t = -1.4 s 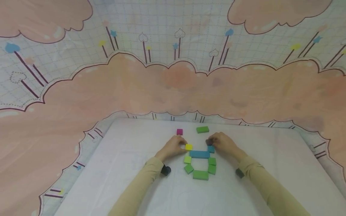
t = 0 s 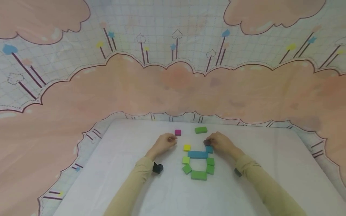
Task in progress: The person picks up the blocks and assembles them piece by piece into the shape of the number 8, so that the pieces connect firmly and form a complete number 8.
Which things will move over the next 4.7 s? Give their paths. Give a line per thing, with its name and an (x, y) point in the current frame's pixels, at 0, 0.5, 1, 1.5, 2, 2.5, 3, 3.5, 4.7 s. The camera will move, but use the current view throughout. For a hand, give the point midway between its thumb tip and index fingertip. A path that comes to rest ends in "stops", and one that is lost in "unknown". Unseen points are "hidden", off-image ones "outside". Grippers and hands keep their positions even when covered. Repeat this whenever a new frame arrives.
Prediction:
magenta cube block: (178, 133) (178, 133) (178, 133) (178, 133) (179, 133) (179, 133) (179, 133) (180, 135) (189, 140)
left hand: (173, 141) (172, 136) (172, 132) (173, 131) (174, 132) (174, 132) (174, 132) (176, 134) (184, 139)

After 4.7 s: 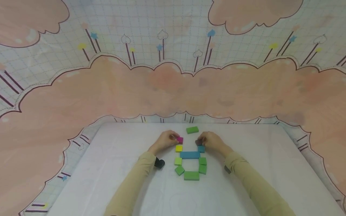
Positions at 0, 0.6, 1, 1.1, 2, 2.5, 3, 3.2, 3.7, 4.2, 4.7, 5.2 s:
right hand: (198, 142) (198, 142) (197, 142) (197, 142) (199, 140) (199, 136) (195, 131) (193, 130) (190, 127) (187, 129) stops

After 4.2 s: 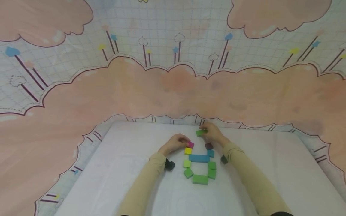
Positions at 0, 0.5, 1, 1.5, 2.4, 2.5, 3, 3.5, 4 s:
green rectangular block: (202, 133) (202, 133) (202, 133) (200, 134) (200, 137) (199, 138) (199, 139) (199, 140) hidden
right hand: (197, 132) (197, 133) (196, 133) (194, 134) (194, 138) stops

